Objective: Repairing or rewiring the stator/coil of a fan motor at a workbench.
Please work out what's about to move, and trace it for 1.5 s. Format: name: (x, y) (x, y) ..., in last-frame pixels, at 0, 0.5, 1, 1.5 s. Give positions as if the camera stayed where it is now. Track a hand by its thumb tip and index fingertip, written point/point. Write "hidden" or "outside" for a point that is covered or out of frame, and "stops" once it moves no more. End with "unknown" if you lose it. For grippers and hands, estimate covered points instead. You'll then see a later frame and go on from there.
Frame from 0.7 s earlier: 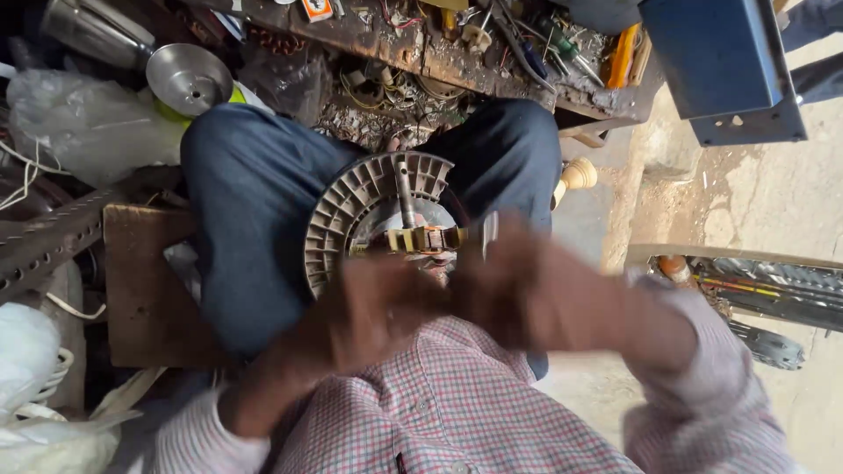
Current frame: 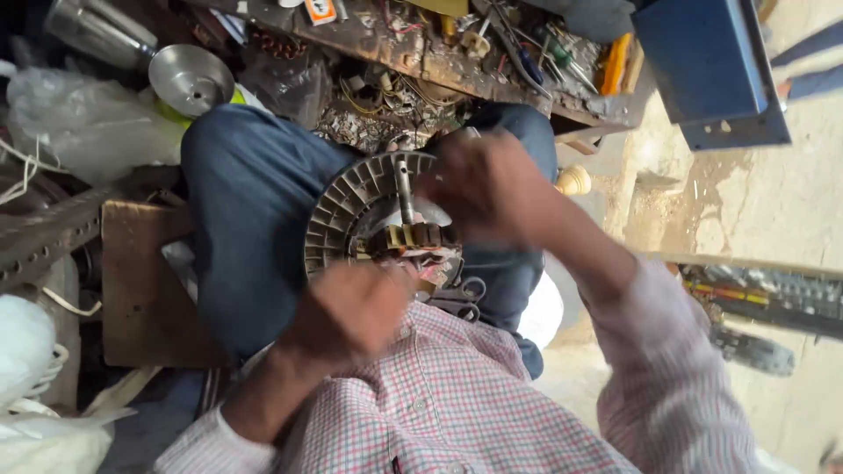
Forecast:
left hand: (431, 293)/(414, 289) (434, 290)/(430, 283) (427, 193)/(419, 192) (419, 208)/(401, 197)
right hand: (431, 195)/(423, 191) (454, 316)/(429, 303) (454, 305)/(463, 301) (465, 264)/(466, 259)

